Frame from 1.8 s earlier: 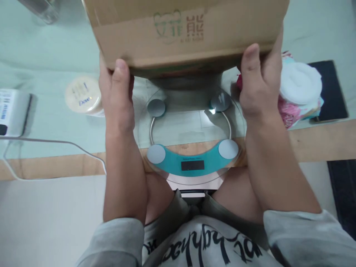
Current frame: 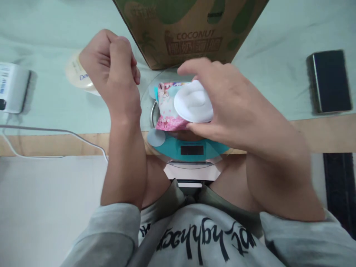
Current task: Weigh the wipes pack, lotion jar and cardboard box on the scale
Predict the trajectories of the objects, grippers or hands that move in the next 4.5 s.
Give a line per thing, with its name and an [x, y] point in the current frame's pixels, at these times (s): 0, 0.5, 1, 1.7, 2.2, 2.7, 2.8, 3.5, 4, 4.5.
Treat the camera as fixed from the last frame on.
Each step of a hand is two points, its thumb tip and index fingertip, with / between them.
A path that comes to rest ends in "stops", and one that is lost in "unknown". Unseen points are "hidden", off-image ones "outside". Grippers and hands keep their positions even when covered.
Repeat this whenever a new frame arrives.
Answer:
pink and blue wipes pack: [189, 105] [192, 108] [192, 108] [192, 108] [192, 108] [192, 108] [192, 109] [194, 109] stops
left hand: [115, 32]/[122, 68] [156, 60]/[142, 89] [158, 65]/[139, 85] [165, 58]/[151, 83] [165, 63]/[142, 87] [165, 60]/[148, 81] [164, 61]/[147, 82] [165, 59]/[148, 80] [160, 62]/[142, 85] [160, 63]/[142, 86]
right hand: [190, 117]/[173, 77] [247, 44]/[245, 71] [222, 69]/[236, 79] [198, 104]/[190, 104] [189, 103]/[192, 102] [186, 107]/[184, 92] [185, 113]/[184, 94] [183, 126]/[183, 91] [182, 127]/[180, 88] [190, 93]/[187, 90]

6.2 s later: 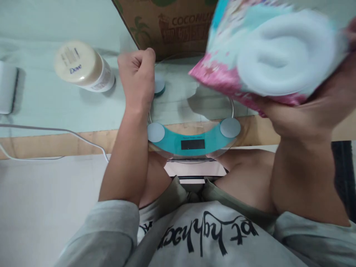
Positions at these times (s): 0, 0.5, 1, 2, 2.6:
pink and blue wipes pack: [270, 56] [281, 58] [293, 60] stops
cream Dove lotion jar: [83, 67] [83, 67] [83, 67] [206, 96] [205, 98]
left hand: [153, 42]/[134, 73] [149, 47]/[134, 74] [89, 57]/[37, 30] [211, 125]/[216, 58] [164, 74]/[145, 88]

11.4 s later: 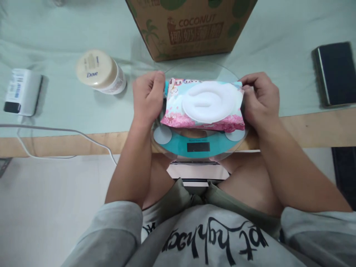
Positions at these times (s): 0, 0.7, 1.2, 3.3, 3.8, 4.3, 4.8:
pink and blue wipes pack: [204, 105] [206, 106] [206, 106] hidden [308, 69] stops
cream Dove lotion jar: [100, 72] [100, 72] [100, 72] [100, 72] [100, 72] [103, 70] [113, 58]
left hand: [169, 65]/[153, 92] [168, 79]/[156, 99] [166, 80]/[161, 93] [169, 65]/[160, 84] [156, 65]/[151, 81] [113, 80]/[84, 60] [134, 86]/[58, 27]
right hand: [240, 87]/[234, 85] [239, 124]/[235, 79] [249, 107]/[234, 77] unknown

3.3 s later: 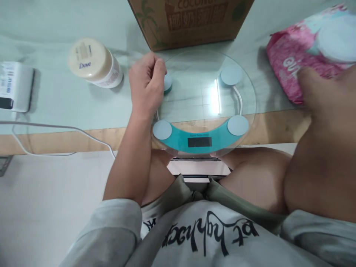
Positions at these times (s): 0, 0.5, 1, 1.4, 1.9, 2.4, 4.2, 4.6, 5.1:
pink and blue wipes pack: hidden [323, 53] [323, 53] [323, 53] [323, 53] [323, 53] [323, 53] [311, 52] [276, 63]
cream Dove lotion jar: [95, 64] [95, 64] [97, 61] [106, 46] [94, 69] stops
left hand: [168, 54]/[158, 76] [154, 54]/[149, 72] [108, 72]/[76, 50] [131, 79]/[43, 10] [197, 120]/[193, 53] [177, 64]/[159, 85] [193, 87]/[185, 89] [193, 87]/[187, 89] [193, 85]/[184, 89]

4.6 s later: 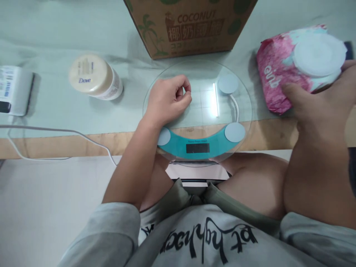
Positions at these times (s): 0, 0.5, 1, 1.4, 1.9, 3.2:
pink and blue wipes pack: [300, 67] [267, 79] [207, 100] [207, 107] [205, 109] [202, 112]
left hand: [191, 94]/[186, 96] [191, 92]/[183, 97] [153, 54]/[152, 71] [172, 68]/[174, 77] [168, 54]/[161, 89] [151, 52]/[161, 87]

